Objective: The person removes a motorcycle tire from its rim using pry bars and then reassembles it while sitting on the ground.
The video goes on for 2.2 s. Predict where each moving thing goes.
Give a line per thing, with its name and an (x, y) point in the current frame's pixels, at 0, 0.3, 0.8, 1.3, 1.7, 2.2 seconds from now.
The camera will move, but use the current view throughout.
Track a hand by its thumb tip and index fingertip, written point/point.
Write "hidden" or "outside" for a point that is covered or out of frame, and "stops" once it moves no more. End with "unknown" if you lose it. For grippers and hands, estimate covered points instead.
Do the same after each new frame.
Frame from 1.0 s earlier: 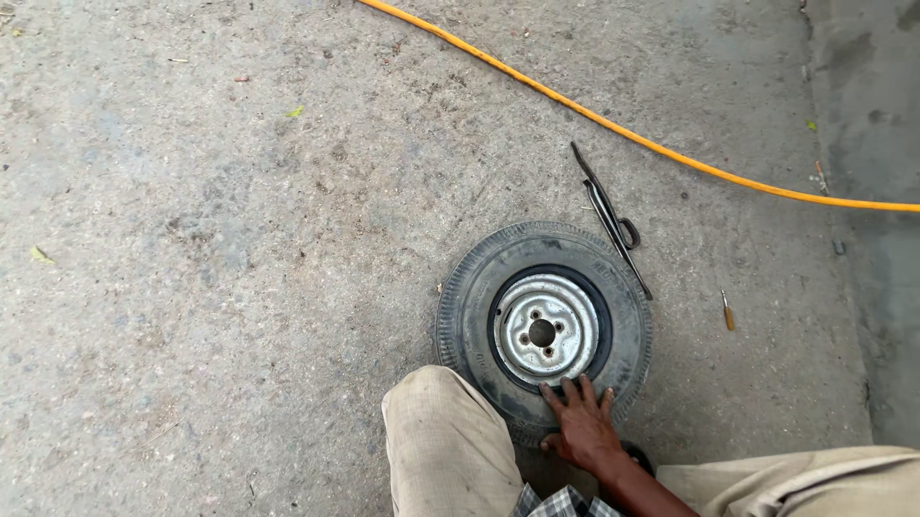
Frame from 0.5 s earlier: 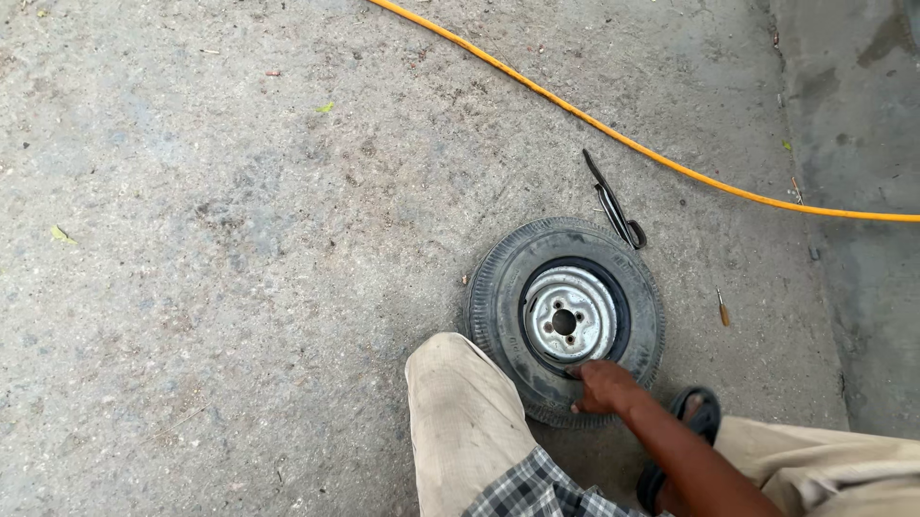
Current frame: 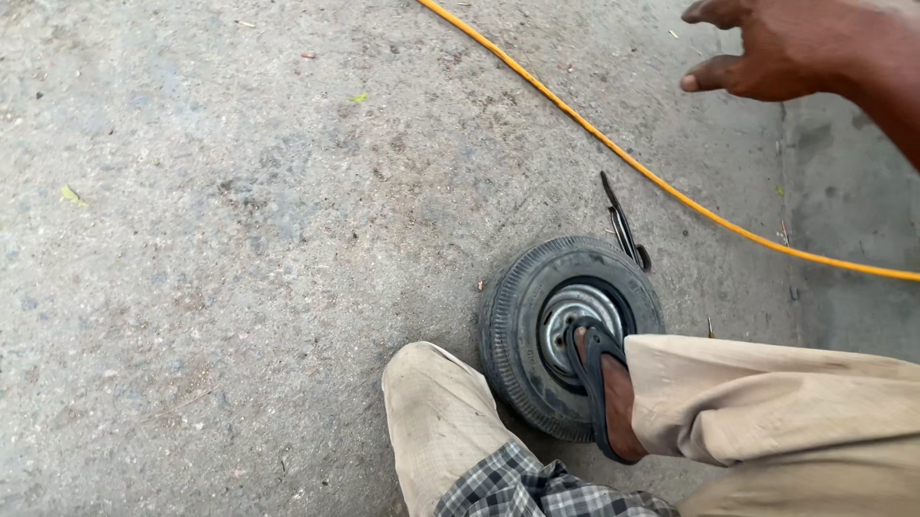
small black tire on silver rim: (572, 336) (572, 336) (569, 377) (567, 384) (569, 378) (564, 366)
right hand: (688, 96)/(703, 22) (640, 188)/(630, 146) (609, 283)/(614, 291) (599, 291)/(597, 314) (599, 289)/(595, 319) (597, 277)/(593, 306)

